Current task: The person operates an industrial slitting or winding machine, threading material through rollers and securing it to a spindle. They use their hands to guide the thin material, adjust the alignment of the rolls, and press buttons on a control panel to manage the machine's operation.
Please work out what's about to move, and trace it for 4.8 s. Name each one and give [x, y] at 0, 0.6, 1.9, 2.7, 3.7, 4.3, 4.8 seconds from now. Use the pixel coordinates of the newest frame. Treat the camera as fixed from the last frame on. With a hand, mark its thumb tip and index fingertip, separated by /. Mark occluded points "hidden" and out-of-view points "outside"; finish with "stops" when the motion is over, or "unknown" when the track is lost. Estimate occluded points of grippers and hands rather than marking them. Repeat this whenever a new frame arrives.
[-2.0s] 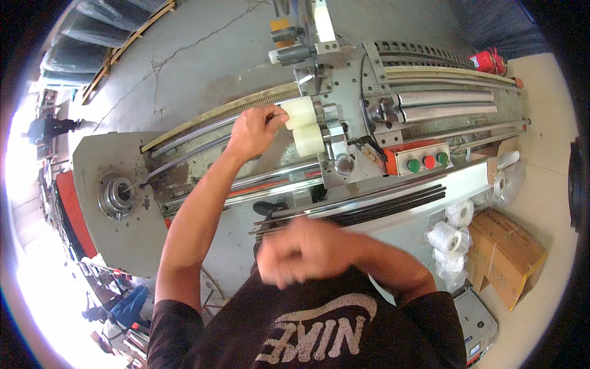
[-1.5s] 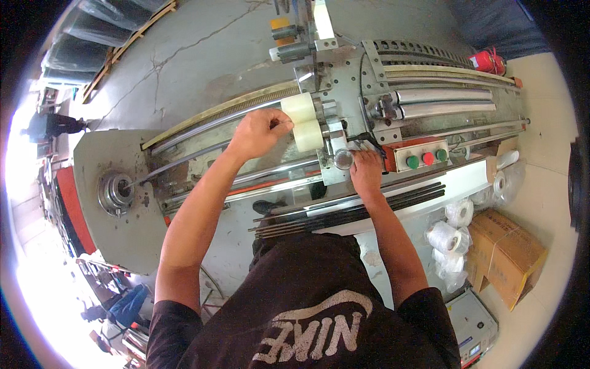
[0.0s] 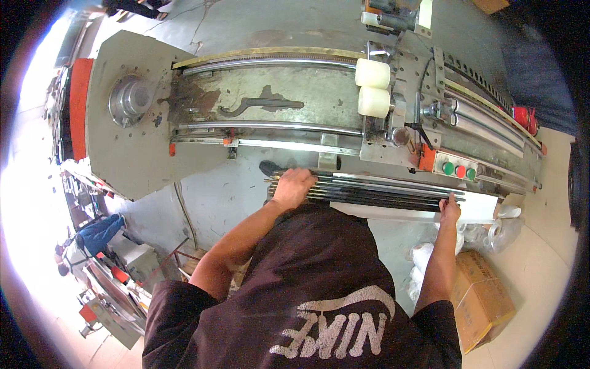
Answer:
long thin dark rod with metal tip: hidden [361, 192] [409, 101] [414, 108] [412, 120] [413, 112] [413, 107]
clear tape strip: hidden hidden hidden [350, 60] [353, 70] [367, 64] [371, 61]
left hand: [311, 186]/[313, 181] [269, 176]/[266, 178] [309, 80]/[309, 87] [360, 58]/[357, 47] [338, 120]/[328, 114] [367, 115]/[353, 103] [361, 109]/[362, 95]
right hand: [452, 192]/[447, 197] [334, 195]/[336, 185] [396, 105]/[398, 95] [395, 112]/[396, 100] [398, 126]/[399, 114] [397, 116]/[398, 105] [400, 112]/[399, 102]

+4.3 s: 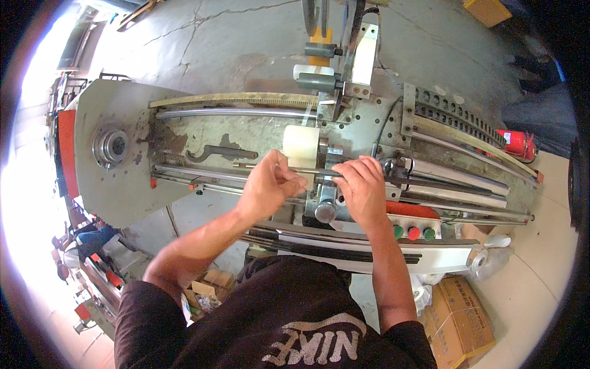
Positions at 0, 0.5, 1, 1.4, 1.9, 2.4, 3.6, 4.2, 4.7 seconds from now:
long thin dark rod with metal tip: [355, 174] [352, 172] [353, 174] [352, 172] [356, 178] [355, 179] [352, 168] [370, 165] [368, 164]
left hand: [301, 181]/[285, 169] [292, 177]/[292, 162] [291, 171]/[300, 141] [294, 169]/[302, 142] [291, 182]/[299, 165] [294, 178]/[280, 170] [281, 164]/[282, 153] [293, 187]/[301, 156] [298, 184]/[305, 153]
right hand: [337, 179]/[337, 168] [336, 177]/[336, 167] [335, 178]/[336, 167] [335, 178]/[339, 167] [334, 181]/[339, 173] [333, 182]/[337, 174] [345, 173]/[349, 164] [382, 207]/[404, 190] [395, 238]/[407, 221]

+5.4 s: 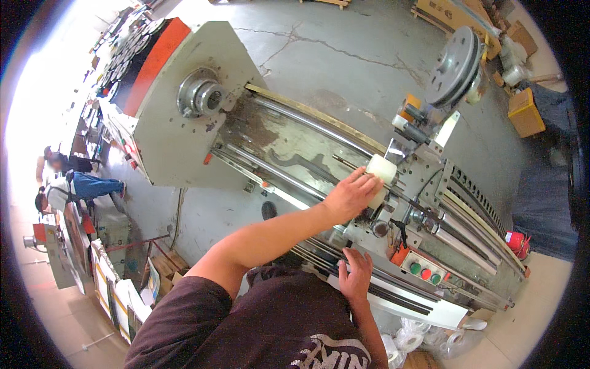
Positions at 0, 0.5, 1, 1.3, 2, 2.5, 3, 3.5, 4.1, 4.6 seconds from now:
long thin dark rod with metal tip: [406, 197] [343, 162] [296, 138] [293, 136] [293, 133] [288, 132] [281, 129] [271, 125] [264, 121] [263, 122]
left hand: [366, 204]/[383, 182] [302, 161]/[313, 145] [226, 131]/[235, 108] [227, 130]/[235, 108] [227, 125]/[232, 107] [221, 117]/[228, 102] [223, 119]/[230, 104] [216, 117]/[224, 102] [216, 111]/[224, 99] [229, 114]/[234, 104]
right hand: [341, 263]/[345, 250] [271, 221]/[275, 210] [258, 210]/[271, 192] [382, 185]/[408, 182] [389, 193]/[411, 184] [381, 193]/[403, 183] [374, 191]/[393, 178] [357, 183]/[375, 169] [343, 178]/[361, 163] [312, 162]/[329, 146]

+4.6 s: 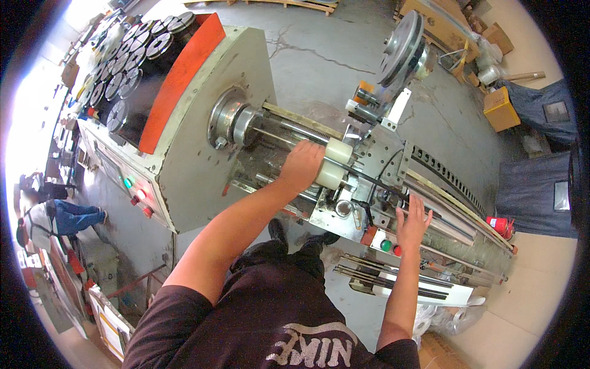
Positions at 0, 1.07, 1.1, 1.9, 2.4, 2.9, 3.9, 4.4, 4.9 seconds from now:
long thin dark rod with metal tip: [355, 173] [339, 164] [337, 163] [326, 159] [327, 159] [319, 154] [309, 150] [319, 154] [312, 153]
left hand: [316, 162]/[322, 151] [314, 162]/[316, 157] [316, 163]/[318, 159] [257, 139]/[257, 130] [297, 159]/[300, 148] [315, 162]/[320, 156] [250, 134]/[248, 126] [302, 158]/[300, 148] [333, 175]/[338, 163]
right hand: [399, 210]/[413, 196] [377, 202]/[393, 187] [374, 200]/[390, 186] [354, 188]/[368, 175] [354, 186]/[368, 175] [362, 189]/[375, 178] [365, 190]/[380, 178] [365, 191]/[380, 178] [369, 195]/[383, 180]

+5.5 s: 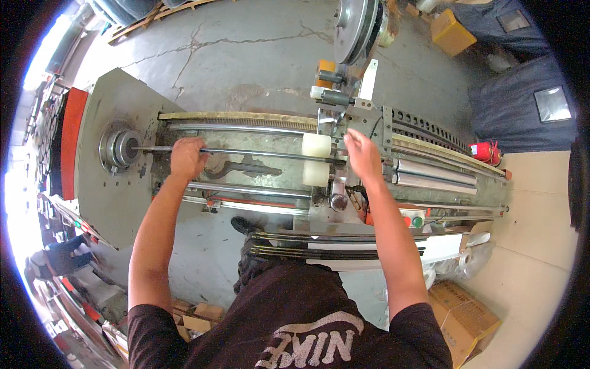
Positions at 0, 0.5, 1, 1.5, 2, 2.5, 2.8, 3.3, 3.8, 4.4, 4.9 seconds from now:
long thin dark rod with metal tip: [244, 153] [238, 157] [235, 157] [239, 153] [244, 150] [246, 149] [250, 149] [247, 148] [249, 146] [252, 140] [249, 140]
small piece of adhesive tape: hidden hidden hidden hidden hidden hidden hidden [336, 203] [337, 214] [316, 174] [314, 155]
left hand: [206, 158]/[203, 147] [236, 164]/[234, 149] [296, 173]/[301, 152] [298, 169]/[306, 146] [294, 171]/[302, 143] [296, 170]/[302, 143] [303, 162]/[302, 131] [307, 151]/[306, 126] [310, 154]/[308, 130] [313, 146]/[305, 144] [315, 148]/[311, 143]
right hand: [343, 138]/[346, 133] [318, 126]/[319, 129] [331, 114]/[327, 119] [338, 179]/[328, 185] [347, 221]/[347, 215] [347, 205]/[341, 194] [345, 203]/[342, 193] [335, 207]/[339, 203] [339, 213]/[342, 214] [315, 176]/[321, 171] [311, 159]/[319, 158]

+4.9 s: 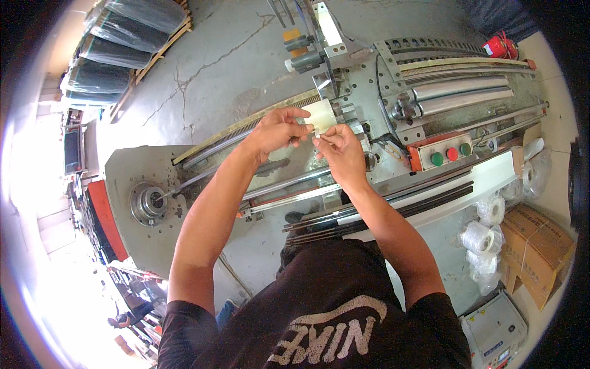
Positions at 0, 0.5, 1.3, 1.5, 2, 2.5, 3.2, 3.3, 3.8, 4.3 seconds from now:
long thin dark rod with metal tip: [244, 152] [241, 158] [236, 160] [236, 160] [236, 161] [243, 156] [252, 155] [253, 156] [248, 164] [277, 149]
small piece of adhesive tape: [317, 135] [318, 136] [314, 119] [322, 121] [318, 118] hidden hidden hidden hidden hidden
left hand: [312, 128]/[309, 124] [313, 129]/[312, 131] [310, 123]/[301, 123] [311, 124]/[301, 123] [310, 127]/[301, 125] [315, 126]/[314, 129] [314, 136]/[309, 135] [315, 136]/[310, 136] [312, 148]/[310, 138] [182, 193]/[180, 189]
right hand: [315, 141]/[325, 136] [318, 143]/[326, 137] [330, 114]/[325, 118] [330, 117]/[327, 120] [326, 109]/[319, 106] [314, 143]/[310, 144] [375, 161]/[376, 153] [375, 164]/[376, 155] [279, 165]/[275, 155] [330, 126]/[327, 130]

